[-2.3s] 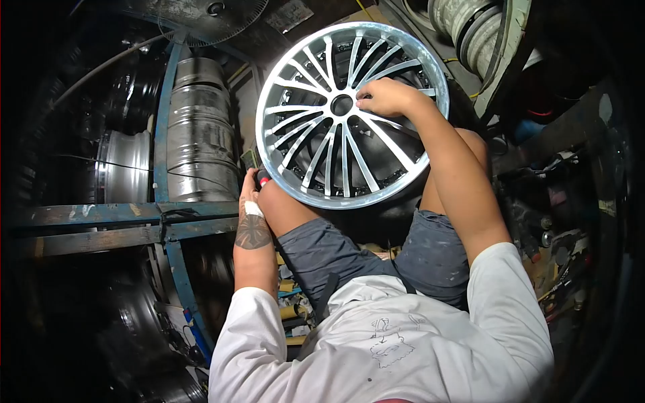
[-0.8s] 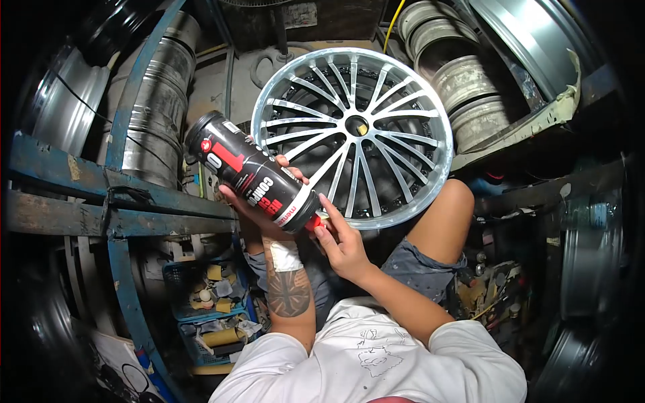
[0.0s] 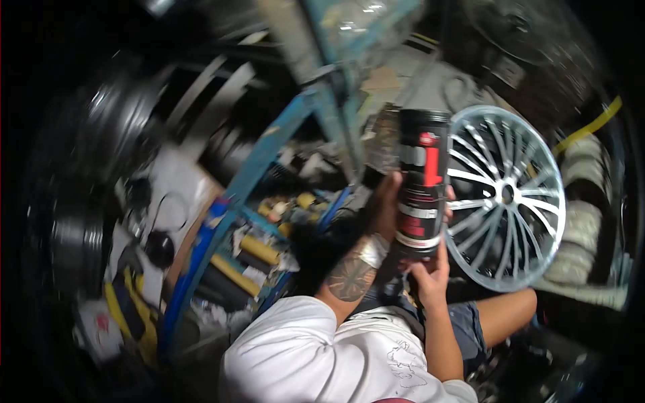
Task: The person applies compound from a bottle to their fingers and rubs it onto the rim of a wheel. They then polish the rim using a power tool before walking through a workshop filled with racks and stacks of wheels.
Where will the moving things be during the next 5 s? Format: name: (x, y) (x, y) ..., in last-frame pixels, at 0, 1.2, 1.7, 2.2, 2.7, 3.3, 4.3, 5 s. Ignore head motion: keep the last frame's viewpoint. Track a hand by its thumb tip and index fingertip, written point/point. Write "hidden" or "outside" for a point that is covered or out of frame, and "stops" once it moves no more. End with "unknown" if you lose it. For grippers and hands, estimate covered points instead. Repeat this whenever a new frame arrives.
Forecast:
black compound bottle with red cap: (422, 183) (414, 128) (425, 129) (438, 135) (437, 137) (430, 128) (422, 138) (456, 132)
left hand: (390, 168)/(442, 173) (386, 106)/(427, 120) (386, 99)/(423, 105) (404, 99)/(439, 108) (406, 101)/(437, 109) (401, 93)/(437, 104) (401, 104)/(425, 113) (435, 91)/(456, 102)
right hand: (412, 262)/(434, 227) (438, 208)/(451, 187) (449, 234)/(437, 198) (474, 239)/(446, 203) (457, 217)/(442, 200) (441, 205)/(442, 192) (470, 254)/(469, 230) (472, 238)/(454, 220)

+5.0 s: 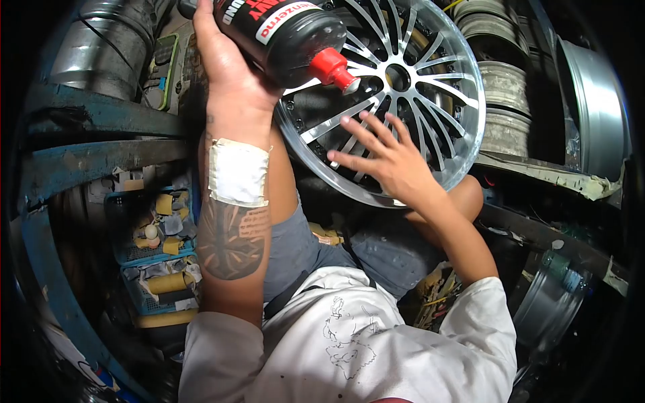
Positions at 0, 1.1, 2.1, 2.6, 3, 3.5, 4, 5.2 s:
black compound bottle with red cap: (274, 30) (299, 19) (288, 15) (290, 16) (306, 19) (308, 21) (314, 25) (238, 22)
left hand: outside outside outside outside outside outside outside (199, 1)/outside
right hand: (370, 163)/(333, 153) (377, 167)/(347, 157) (351, 149)/(311, 132) (350, 139)/(320, 118) (349, 150)/(313, 135) (362, 139)/(327, 108) (390, 147)/(340, 96) (346, 143)/(314, 128)

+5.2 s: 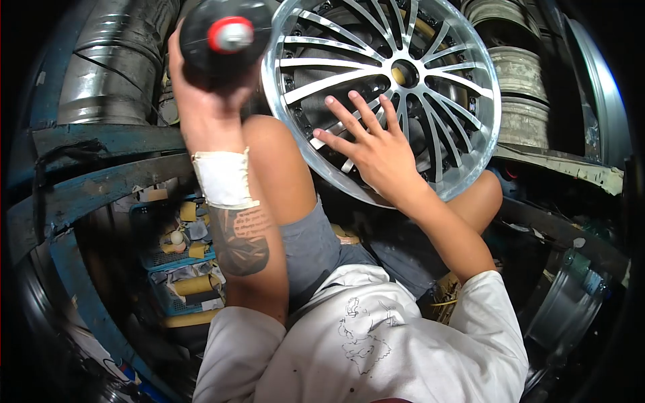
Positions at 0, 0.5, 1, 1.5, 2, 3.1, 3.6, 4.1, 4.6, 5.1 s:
black compound bottle with red cap: (224, 45) (206, 71) (215, 62) stops
red polisher with green pad: hidden hidden hidden hidden hidden (498, 288) (500, 295) (444, 268) (444, 250) (434, 257)
left hand: (184, 29)/(228, 7) (193, 65)/(213, 59) (186, 40)/(193, 57) (201, 26)/(202, 32) (188, 22)/(197, 22) (447, 259)/(442, 253) (471, 258)/(472, 253) (440, 261)/(440, 248) (458, 250)/(453, 234) (431, 184)/(437, 174)
right hand: (355, 147)/(320, 134) (356, 153)/(325, 141) (376, 153)/(349, 132) (403, 144)/(380, 120) (379, 161)/(362, 148) (488, 286)/(502, 289) (485, 298)/(502, 309) (443, 290)/(476, 266) (451, 265)/(471, 249) (414, 297)/(431, 254)

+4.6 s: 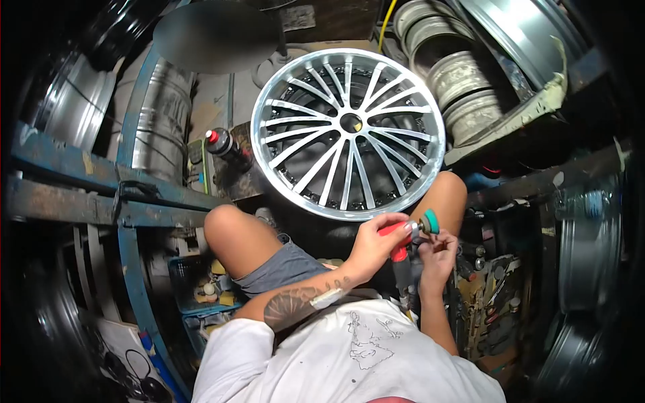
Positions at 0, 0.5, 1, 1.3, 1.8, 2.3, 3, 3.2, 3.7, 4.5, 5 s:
red polisher with green pad: (405, 236) (390, 239) (386, 226) (400, 227) (343, 202) (333, 202) (331, 205) stops
left hand: (408, 227)/(407, 220) (359, 182)/(376, 180) (372, 192)/(387, 189) (357, 200)/(391, 204) (361, 207)/(365, 200) (345, 196)/(356, 196) (341, 196)/(352, 195) (339, 196)/(353, 196) (341, 197)/(354, 197) (342, 197)/(354, 198) (346, 199)/(358, 201)
right hand: (418, 248)/(438, 232) (381, 275)/(387, 238) (375, 255)/(378, 239) (385, 252)/(389, 242) (352, 221)/(353, 209) (342, 217)/(340, 205) (341, 220)/(342, 208) (340, 222)/(342, 209) (342, 221)/(343, 209) (343, 224)/(346, 209) (343, 223)/(350, 211)

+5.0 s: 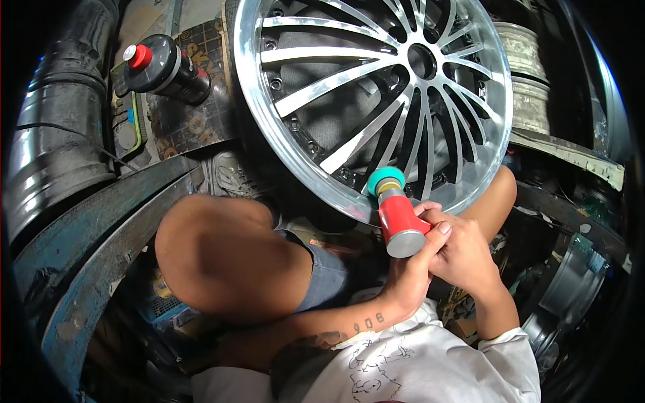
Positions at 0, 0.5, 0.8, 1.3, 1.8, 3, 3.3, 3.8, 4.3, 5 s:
left hand: (442, 225)/(434, 208) (446, 230)/(436, 208) (452, 232)/(433, 197) (451, 227)/(434, 195) (440, 227)/(430, 197) (441, 230)/(434, 203) (443, 232)/(434, 205) (436, 228)/(425, 201) stops

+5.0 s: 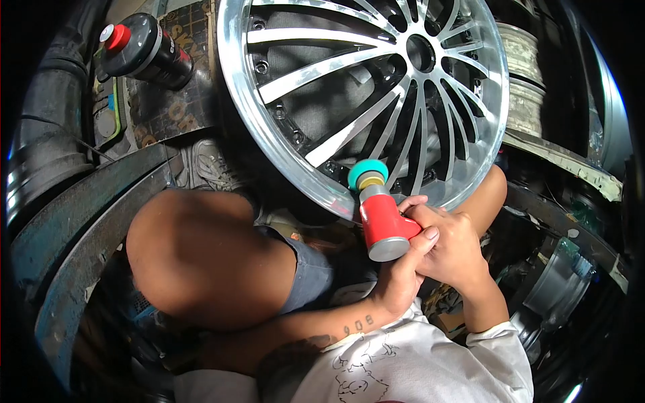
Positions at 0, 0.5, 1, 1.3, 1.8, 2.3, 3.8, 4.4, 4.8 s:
left hand: (430, 233)/(421, 198) (438, 237)/(431, 202) (431, 233)/(426, 202) (428, 233)/(423, 201) (426, 233)/(422, 206) (426, 232)/(422, 207) (434, 238)/(439, 224) (430, 238)/(439, 219) (424, 233)/(443, 215)

